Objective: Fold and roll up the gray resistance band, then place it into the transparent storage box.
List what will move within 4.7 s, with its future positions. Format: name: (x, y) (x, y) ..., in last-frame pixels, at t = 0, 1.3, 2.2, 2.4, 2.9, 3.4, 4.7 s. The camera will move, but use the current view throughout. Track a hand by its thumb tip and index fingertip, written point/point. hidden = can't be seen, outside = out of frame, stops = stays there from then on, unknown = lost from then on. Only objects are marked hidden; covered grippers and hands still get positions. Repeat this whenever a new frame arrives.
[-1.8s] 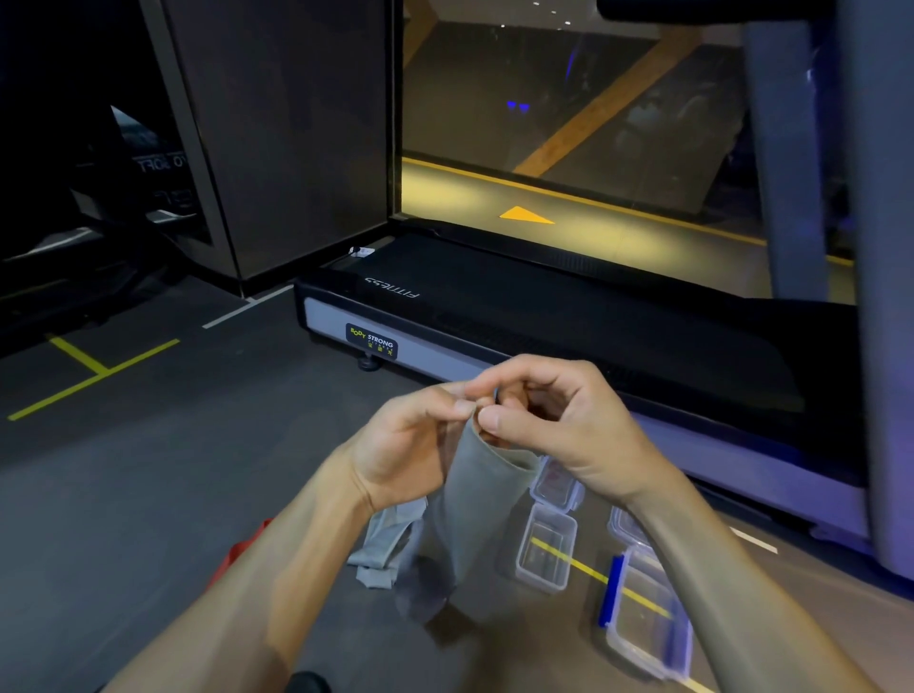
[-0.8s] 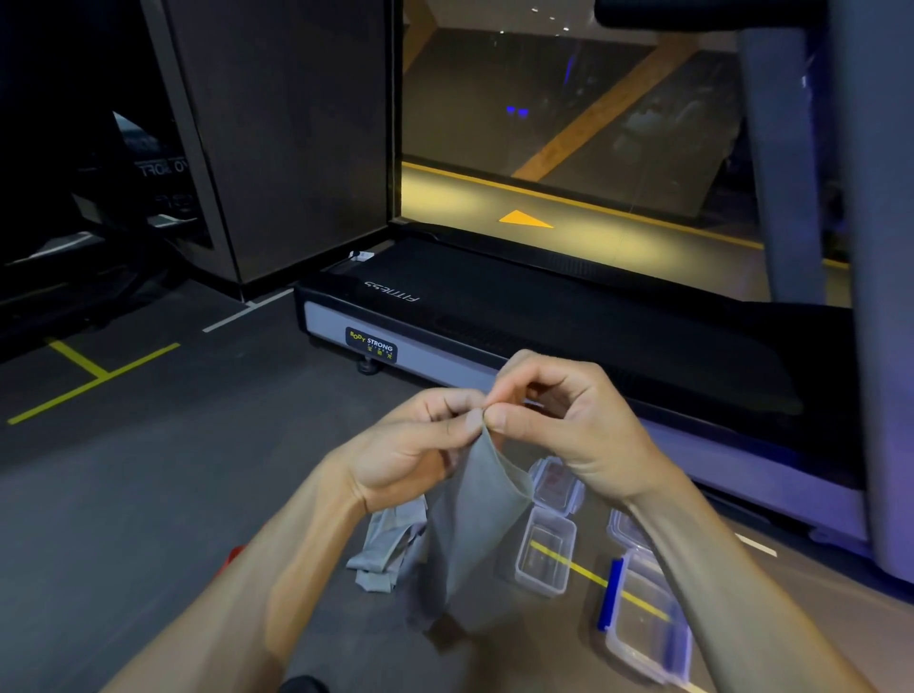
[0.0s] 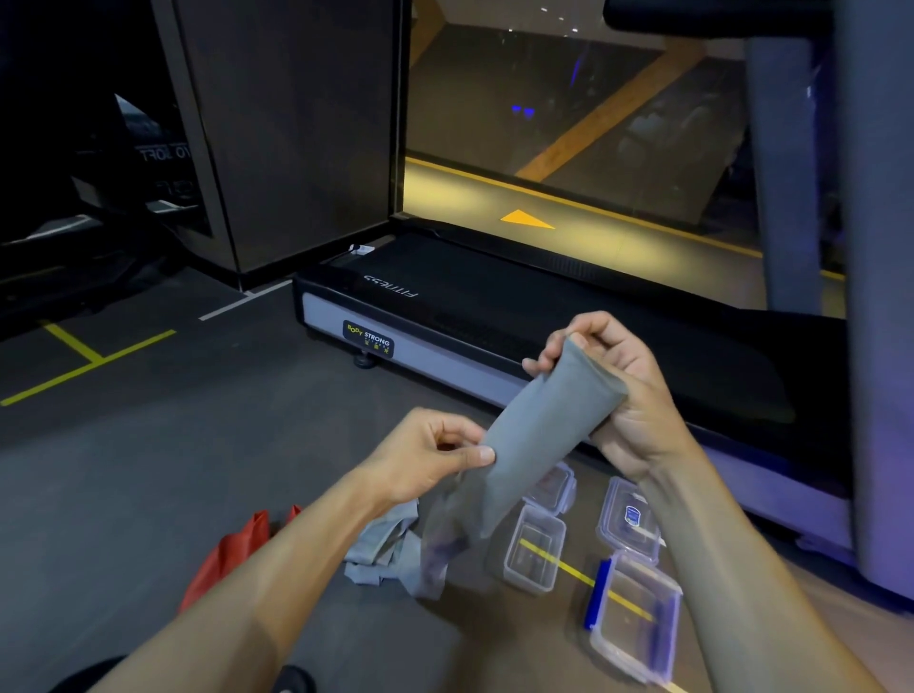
gray resistance band: (517, 450) (459, 523) (490, 484) (488, 470) (489, 474) (483, 473) (490, 460)
left hand: (490, 457)/(496, 454) (489, 478)/(481, 488) (495, 477)/(485, 474) (479, 500)/(473, 493) (461, 463)/(459, 482) (444, 459)/(446, 460) (492, 492)/(486, 424)
right hand: (568, 340)/(567, 338) (488, 475)/(493, 475) (535, 421)/(540, 422) (526, 381)/(530, 381) (561, 370)/(565, 370) (559, 368)/(561, 367) (535, 367)/(537, 371)

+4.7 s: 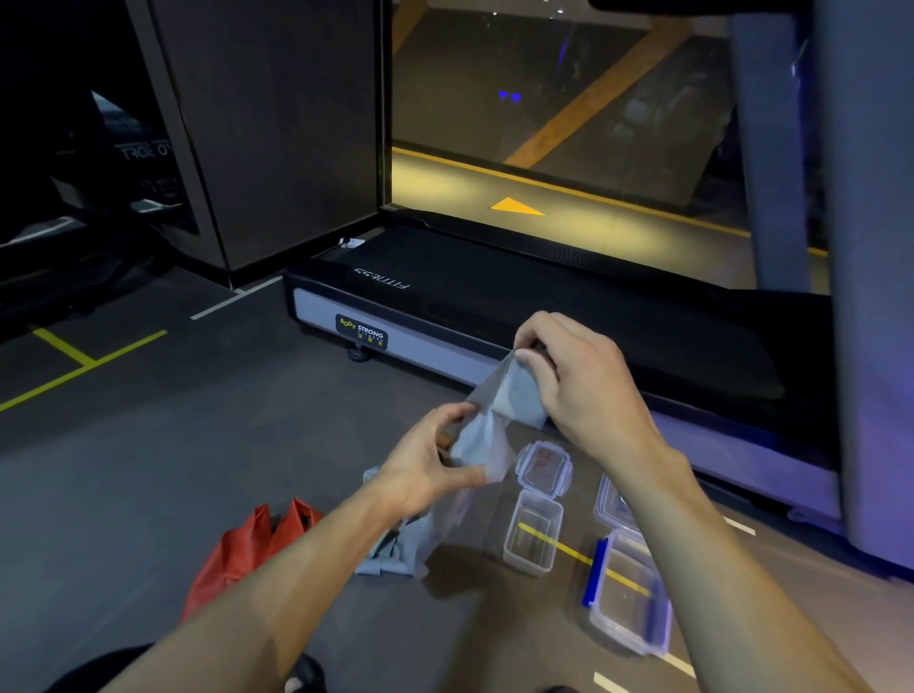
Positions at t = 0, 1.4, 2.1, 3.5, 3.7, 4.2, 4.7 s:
left hand: (487, 475)/(478, 409) (484, 489)/(477, 494) (475, 528)/(477, 479) (462, 455)/(448, 465) (449, 448)/(447, 451) (445, 434)/(445, 425) (443, 432)/(434, 440)
right hand: (523, 350)/(525, 354) (545, 332)/(542, 336) (547, 330)/(544, 335) (634, 372)/(634, 374) (630, 389)/(630, 391) (620, 397)/(621, 402) (619, 400)/(620, 405)

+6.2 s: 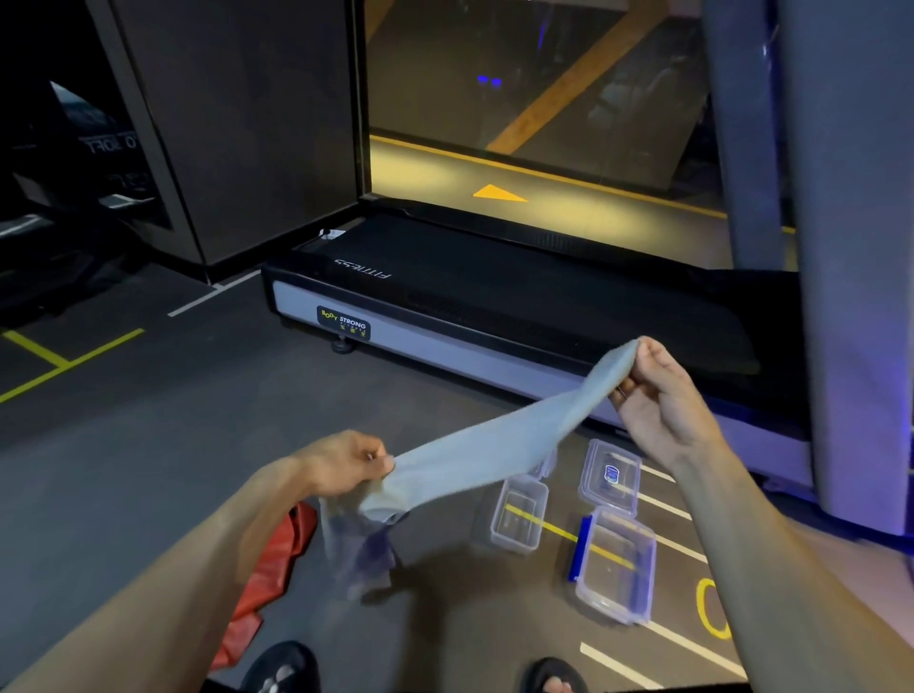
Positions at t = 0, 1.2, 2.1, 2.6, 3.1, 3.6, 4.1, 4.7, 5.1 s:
gray resistance band: (464, 460) (447, 474) (436, 486) (422, 502) (420, 499) (435, 476) (433, 465) (434, 478) (446, 462)
left hand: (390, 463)/(375, 481) (382, 453)/(369, 470) (431, 440)/(424, 457) (441, 459)/(437, 473) (438, 454)/(434, 467) (414, 475)/(415, 474) (417, 433)/(406, 431) (436, 440)/(429, 439) (445, 488)/(444, 414)
right hand: (633, 349)/(631, 344) (552, 411)/(556, 413) (492, 425)/(491, 421) (446, 469)/(446, 463) (443, 471)/(441, 466) (461, 438)/(466, 438) (473, 428)/(476, 427) (466, 426)/(469, 425) (467, 424)/(472, 424)

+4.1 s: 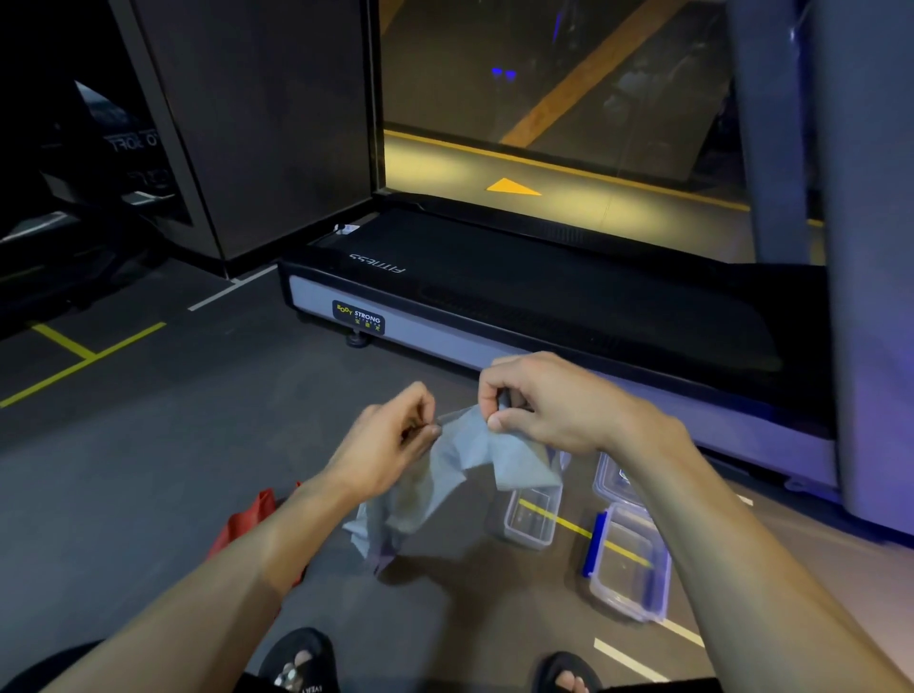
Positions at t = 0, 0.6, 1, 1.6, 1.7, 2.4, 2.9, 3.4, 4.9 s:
gray resistance band: (450, 457) (451, 471) (463, 455) (474, 452) (475, 454) (476, 474) (474, 474) (479, 463) (481, 456)
left hand: (434, 426)/(423, 423) (452, 433)/(446, 432) (462, 481)/(460, 408) (470, 487)/(470, 410) (471, 487)/(473, 421) (455, 478)/(469, 471) (443, 474)/(457, 474) (449, 475)/(467, 477) (461, 456)/(455, 475)
right hand: (490, 421)/(494, 421) (483, 419)/(487, 419) (484, 417)/(489, 417) (489, 399)/(493, 398) (490, 400)/(493, 399) (487, 392)/(493, 396) (485, 389)/(487, 389) (511, 379)/(515, 377) (549, 383)/(555, 383)

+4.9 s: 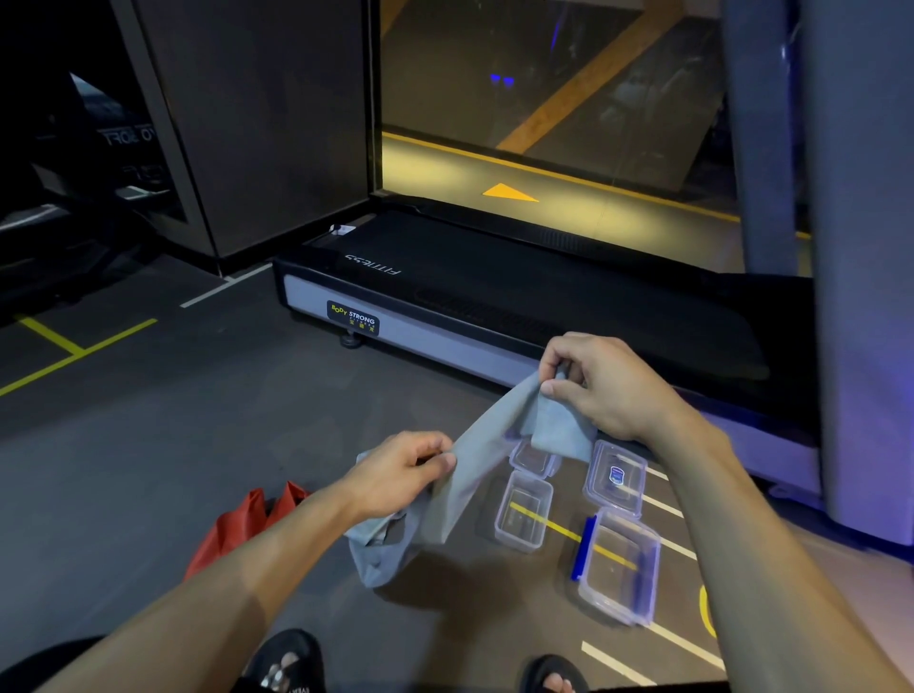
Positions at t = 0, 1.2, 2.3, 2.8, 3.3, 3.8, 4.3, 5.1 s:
gray resistance band: (474, 457) (465, 501) (443, 496) (469, 471) (475, 454) (484, 444) (488, 445) (492, 462)
left hand: (454, 456)/(447, 475) (380, 454)/(377, 471) (457, 442)/(430, 468) (446, 489)/(440, 505) (448, 450)/(449, 447) (446, 475)/(473, 432) (475, 521)/(480, 485) (483, 462)/(477, 465)
right hand: (542, 386)/(548, 386) (582, 398)/(576, 395) (458, 454)/(456, 450) (487, 411)/(493, 412) (507, 410)/(511, 410) (521, 401)/(525, 399) (521, 402)/(525, 400) (499, 420)/(497, 419)

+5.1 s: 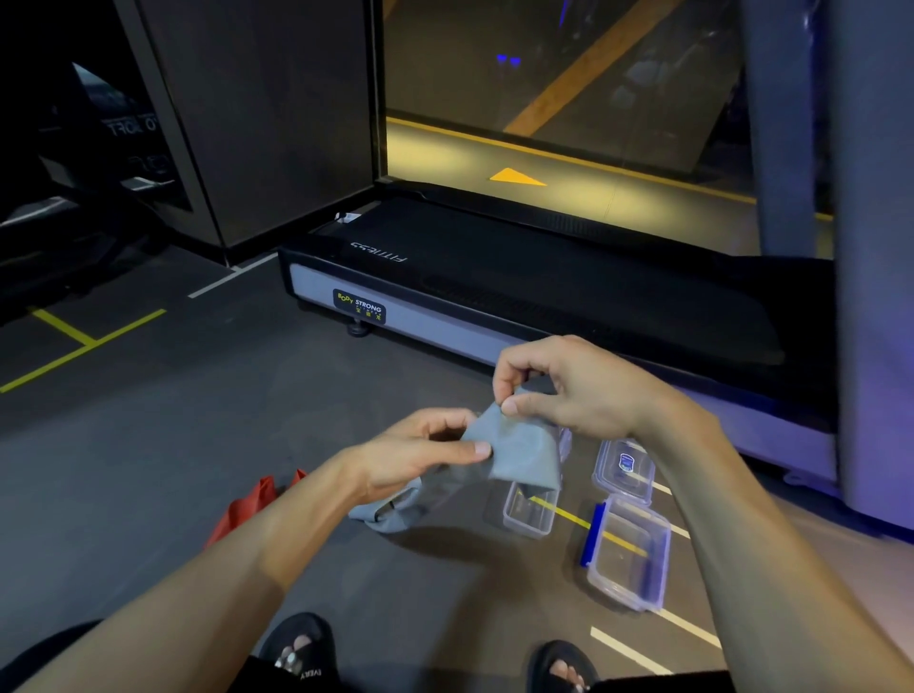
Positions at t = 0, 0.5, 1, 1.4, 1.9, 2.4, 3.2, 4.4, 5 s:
gray resistance band: (500, 450) (501, 462) (499, 477) (514, 475) (528, 446) (522, 408) (504, 438) (514, 436) (515, 427)
left hand: (491, 449)/(484, 453) (487, 481)/(462, 468) (491, 479)/(484, 485) (499, 466)/(488, 480) (487, 456)/(459, 484) (455, 407)/(444, 421) (479, 443)/(458, 482) (497, 477)/(495, 478) (486, 461)/(483, 469)
right hand: (506, 407)/(505, 406) (516, 423)/(518, 423) (523, 438)/(525, 438) (527, 435)/(530, 434) (561, 398)/(566, 396) (586, 380)/(589, 379) (553, 349)/(555, 349) (521, 345)/(524, 343) (535, 339)/(536, 333)

